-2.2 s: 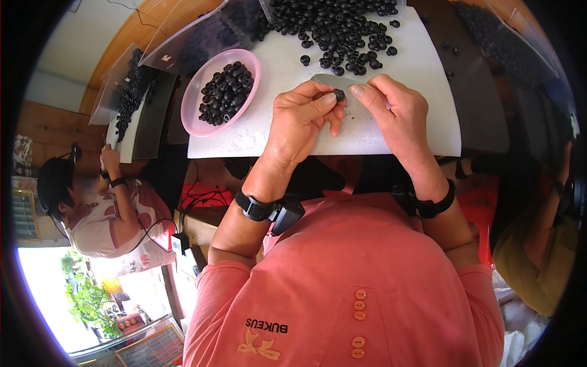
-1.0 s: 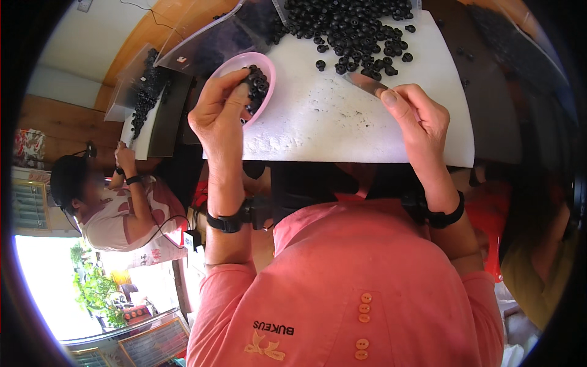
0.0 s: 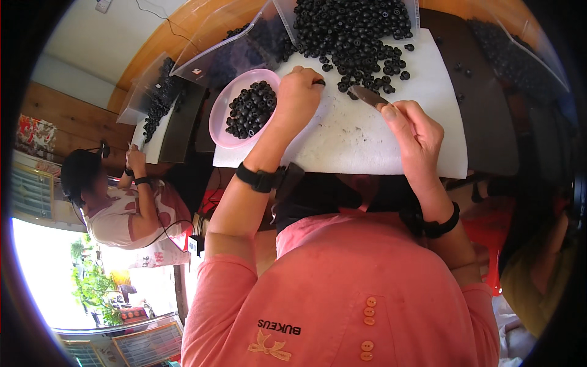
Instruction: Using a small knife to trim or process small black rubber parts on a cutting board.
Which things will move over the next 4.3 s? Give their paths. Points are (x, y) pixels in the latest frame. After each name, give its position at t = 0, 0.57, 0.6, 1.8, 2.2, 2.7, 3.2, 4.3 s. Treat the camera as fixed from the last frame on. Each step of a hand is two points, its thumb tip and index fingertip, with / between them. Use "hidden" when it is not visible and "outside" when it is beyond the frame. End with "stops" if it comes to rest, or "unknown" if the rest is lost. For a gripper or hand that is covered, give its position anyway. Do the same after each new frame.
small metal knife: (379, 103) (364, 105) (364, 106) (359, 113) (358, 113) (387, 100) (393, 99) (372, 89)
small black rubber part: (319, 83) (353, 112) (353, 113) (347, 119) (346, 120) hidden hidden hidden
small black rubber part: (353, 94) (353, 94) (353, 94) (353, 94) (353, 94) (353, 94) (356, 95) (328, 104)
left hand: (316, 88)/(315, 83) (345, 113)/(351, 109) (345, 113)/(352, 109) (341, 115)/(351, 112) (343, 116)/(355, 104) (257, 95)/(260, 83) (349, 103)/(355, 93) (336, 106)/(343, 95)
right hand: (385, 109)/(388, 116) (372, 110)/(387, 123) (371, 110)/(387, 123) (365, 115)/(381, 127) (366, 117)/(383, 127) (393, 106)/(392, 114) (399, 106)/(394, 108) (377, 95)/(383, 108)

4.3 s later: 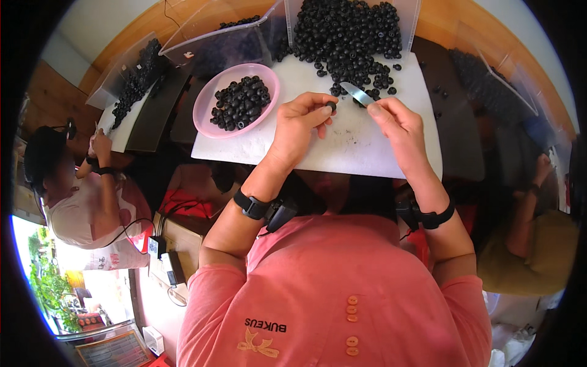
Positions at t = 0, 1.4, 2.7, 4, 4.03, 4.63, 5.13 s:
small metal knife: (366, 100) (346, 100) (340, 105) (339, 107) (339, 106) (345, 100) (384, 82)
left hand: (328, 111)/(335, 102) (324, 105)/(331, 101) (331, 112)/(340, 95) (329, 111)/(338, 99) (329, 111)/(338, 99) (324, 101)/(333, 88) (306, 101)/(306, 92)
right hand: (371, 106)/(373, 118) (352, 104)/(356, 111) (347, 108)/(354, 116) (345, 110)/(356, 118) (346, 110)/(356, 117) (350, 104)/(359, 113) (386, 86)/(376, 98)

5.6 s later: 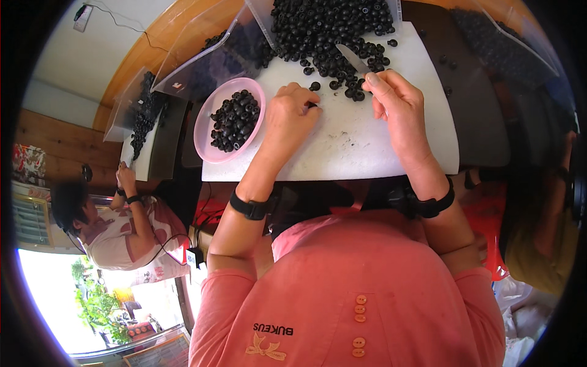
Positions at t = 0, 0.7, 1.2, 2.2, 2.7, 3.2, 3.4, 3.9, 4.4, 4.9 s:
small metal knife: (363, 70) (357, 75) (338, 96) (334, 102) (332, 104) (332, 108) (331, 108) (329, 113) (353, 82) (356, 78)
small black rubber part: (312, 106) (327, 106) (322, 103) (324, 112) (322, 116) (322, 118) (322, 118) (322, 120) hidden hidden
left hand: (315, 111)/(314, 100) (323, 112)/(330, 100) (320, 108)/(324, 99) (317, 111)/(323, 106) (315, 112)/(329, 96) (315, 113)/(329, 98) (315, 114)/(329, 99) (317, 115)/(329, 102) (245, 109)/(245, 99) (312, 88)/(308, 77)
right hand: (370, 74)/(364, 88) (361, 79)/(362, 95) (344, 100)/(355, 109) (342, 104)/(353, 111) (339, 110)/(353, 115) (340, 112)/(354, 119) (339, 113)/(355, 119) (336, 117)/(354, 122) (357, 89)/(361, 103) (361, 85)/(364, 99)

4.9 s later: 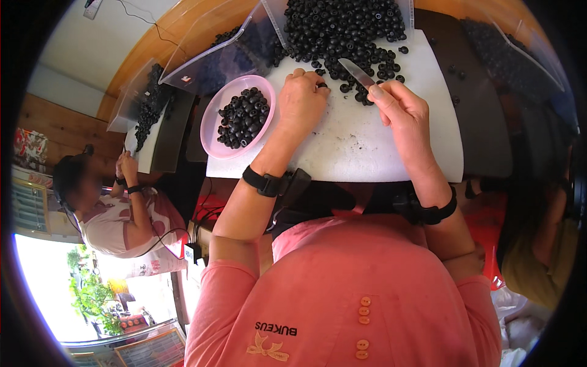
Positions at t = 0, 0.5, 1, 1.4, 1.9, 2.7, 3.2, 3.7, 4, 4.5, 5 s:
small metal knife: (366, 82) (350, 95) (347, 99) (345, 104) (343, 108) (341, 109) (339, 111) (338, 112) (344, 106) (414, 74) (431, 89)
small black rubber part: (322, 86) (332, 99) (331, 106) (329, 111) (329, 117) (325, 118) (324, 120) (323, 121) (315, 109) hidden hidden
left hand: (322, 89)/(318, 78) (328, 102)/(333, 94) (325, 106)/(330, 101) (321, 108)/(326, 107) (321, 115)/(336, 99) (318, 113)/(337, 98) (318, 115)/(335, 99) (317, 116)/(333, 103) (306, 111)/(318, 98) (346, 111)/(347, 88) (419, 81)/(407, 50)
right hand: (371, 88)/(373, 102) (359, 99)/(368, 111) (356, 103)/(367, 114) (352, 108)/(364, 118) (350, 112)/(359, 118) (349, 114)/(357, 121) (347, 116)/(357, 121) (345, 118)/(358, 121) (350, 115)/(359, 119) (420, 74)/(403, 85) (437, 91)/(418, 100)

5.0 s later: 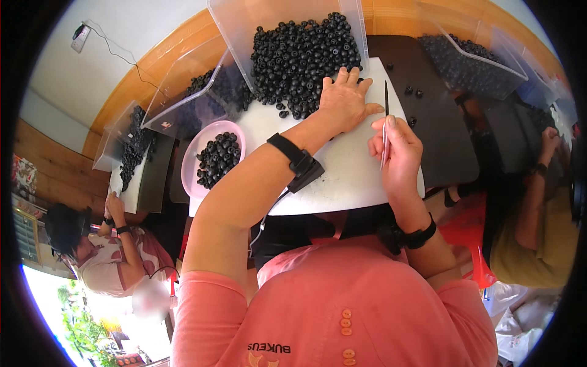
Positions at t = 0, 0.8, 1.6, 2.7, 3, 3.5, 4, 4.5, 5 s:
small metal knife: (386, 116) (386, 116) (384, 115) (338, 123) (335, 125) (314, 141) (313, 144) (307, 149) (306, 152)
left hand: (379, 107)/(365, 79) (343, 128)/(348, 113) (299, 182)/(302, 163) (285, 168)/(285, 162) (291, 163)/(286, 154) (297, 158)/(298, 153) (295, 158)/(302, 153) (292, 159)/(297, 154) (293, 160)/(302, 142)
right hand: (391, 117)/(375, 128) (390, 118)/(374, 128) (387, 117)/(371, 129) (342, 125)/(336, 141) (338, 128)/(333, 142) (319, 149)/(330, 151) (316, 150)/(328, 154) (312, 154)/(327, 157) (312, 157)/(327, 162)

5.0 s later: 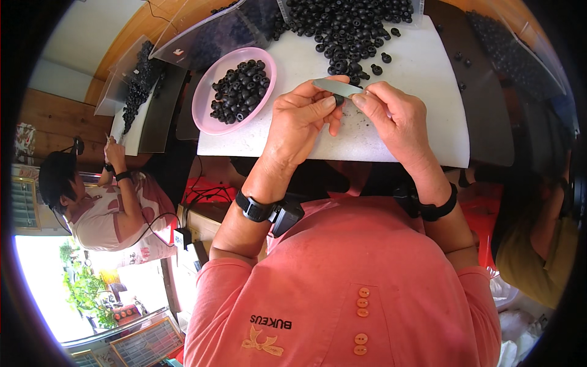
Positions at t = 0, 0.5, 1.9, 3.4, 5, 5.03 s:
small metal knife: (349, 91) (348, 95) (350, 92) (348, 97) (387, 77) (388, 77)
left hand: (334, 97)/(345, 80) (330, 100)/(342, 82) (333, 98)/(344, 82) (334, 102)/(347, 85) (248, 77)/(251, 67) (248, 78)/(251, 68)
right hand: (357, 97)/(371, 107) (355, 100)/(371, 110) (358, 99)/(372, 108) (356, 102)/(371, 111) (392, 88)/(386, 93) (393, 86)/(385, 91)

